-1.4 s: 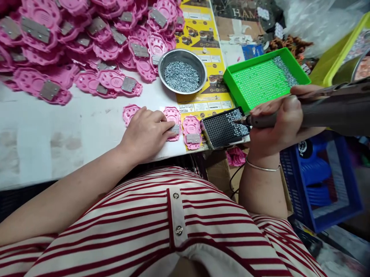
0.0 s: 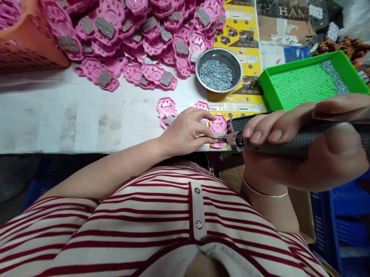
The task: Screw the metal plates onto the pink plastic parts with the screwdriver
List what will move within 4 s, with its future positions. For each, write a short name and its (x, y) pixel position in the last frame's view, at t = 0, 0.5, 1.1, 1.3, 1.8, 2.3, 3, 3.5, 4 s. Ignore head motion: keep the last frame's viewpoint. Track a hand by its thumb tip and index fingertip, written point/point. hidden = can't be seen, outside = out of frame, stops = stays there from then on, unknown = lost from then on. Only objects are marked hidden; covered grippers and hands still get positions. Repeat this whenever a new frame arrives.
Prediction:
dark gray electric screwdriver: (304, 142) (285, 134) (280, 123) (277, 121) (267, 120) (266, 121) (269, 114) (269, 109) hidden
pink plastic part with metal plate: (201, 115) (200, 118) (200, 121) stops
left hand: (213, 138)/(215, 138) (197, 123)/(201, 119) (201, 136)/(201, 125) (201, 136)/(200, 124) (204, 131)/(205, 129) (206, 133)/(204, 133) (203, 135)/(203, 124) (202, 135)/(202, 126) (201, 136)/(202, 127)

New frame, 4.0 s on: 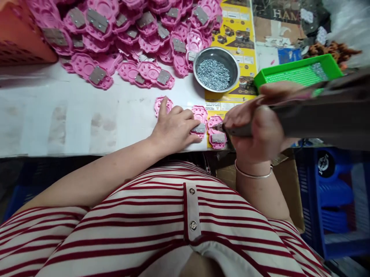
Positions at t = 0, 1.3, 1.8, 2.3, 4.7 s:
dark gray electric screwdriver: hidden (315, 130) (292, 121) (269, 111) hidden
left hand: (200, 136)/(200, 127) (200, 136)/(201, 119) (200, 133)/(202, 109) (199, 131)/(202, 110) (201, 137)/(200, 126)

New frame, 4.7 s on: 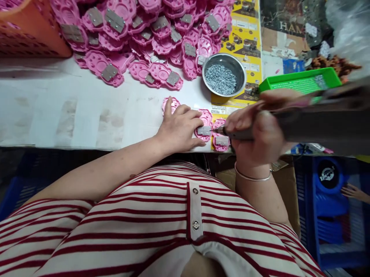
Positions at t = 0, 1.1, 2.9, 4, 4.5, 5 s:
dark gray electric screwdriver: hidden outside (283, 121) hidden hidden (344, 177)
left hand: (205, 140)/(205, 128) (204, 144)/(203, 130) (206, 136)/(207, 127) (204, 140)/(204, 127) (204, 139)/(203, 125) (207, 138)/(214, 124)

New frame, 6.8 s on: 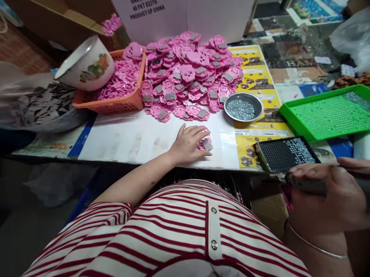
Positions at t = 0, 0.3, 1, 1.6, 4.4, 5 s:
pink plastic part with metal plate: (203, 142) (206, 141) (228, 147) (225, 151) (232, 154) (239, 159)
left hand: (210, 152)/(209, 133) (212, 155)/(213, 136) (243, 165)/(240, 156) (236, 154)/(239, 141) (235, 160)/(236, 163) (246, 164)/(244, 165)

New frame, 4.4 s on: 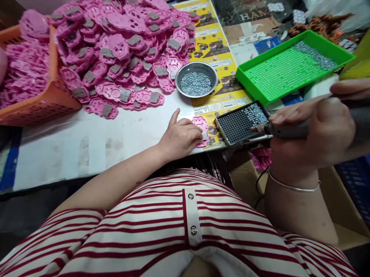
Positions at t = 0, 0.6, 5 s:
dark gray electric screwdriver: (318, 125) (324, 73) (267, 102)
pink plastic part with metal plate: (199, 132) (208, 132) (207, 131)
left hand: (199, 137)/(201, 140) (210, 139)/(209, 140) (210, 138)/(206, 135)
right hand: (331, 85)/(316, 91) (292, 64)/(291, 58) (233, 96)/(230, 85)

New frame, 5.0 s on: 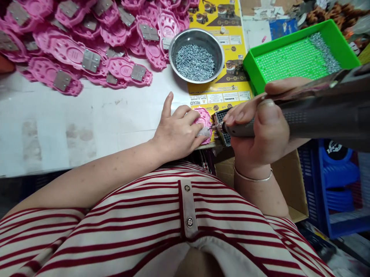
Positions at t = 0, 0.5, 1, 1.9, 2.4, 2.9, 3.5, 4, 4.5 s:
dark gray electric screwdriver: (301, 117) (305, 113) (310, 109) outside (332, 143) (308, 146) (294, 141) (315, 130) (338, 120)
left hand: (206, 135)/(201, 130) (207, 135)/(203, 130) (207, 134)/(200, 129) (205, 135)/(204, 127) (217, 138)/(219, 127) (205, 141)/(207, 122) (203, 138)/(202, 126) stops

